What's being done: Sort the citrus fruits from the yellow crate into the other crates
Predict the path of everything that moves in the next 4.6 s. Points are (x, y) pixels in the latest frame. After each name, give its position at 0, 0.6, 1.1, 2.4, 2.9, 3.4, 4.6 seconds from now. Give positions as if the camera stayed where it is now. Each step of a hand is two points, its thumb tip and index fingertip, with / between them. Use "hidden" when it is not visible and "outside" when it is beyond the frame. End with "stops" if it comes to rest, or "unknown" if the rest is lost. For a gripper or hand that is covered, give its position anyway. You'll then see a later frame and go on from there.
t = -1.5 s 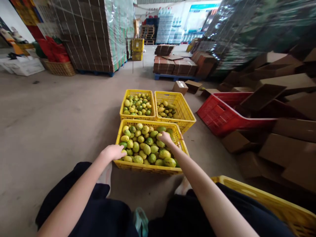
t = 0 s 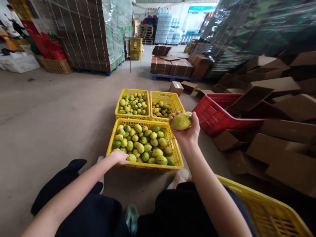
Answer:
large yellow-green citrus fruit: (181, 121) (196, 133) (192, 134) (152, 137) (150, 138) stops
smaller yellow lemon: hidden hidden (149, 128) (139, 135) (137, 136) (139, 136) (135, 134)
right hand: (192, 112)/(187, 112) (202, 121)/(198, 123) (196, 120)/(196, 124) (156, 127)/(153, 130) (149, 129)/(146, 130) (152, 128)/(149, 133) (153, 129)/(148, 129)

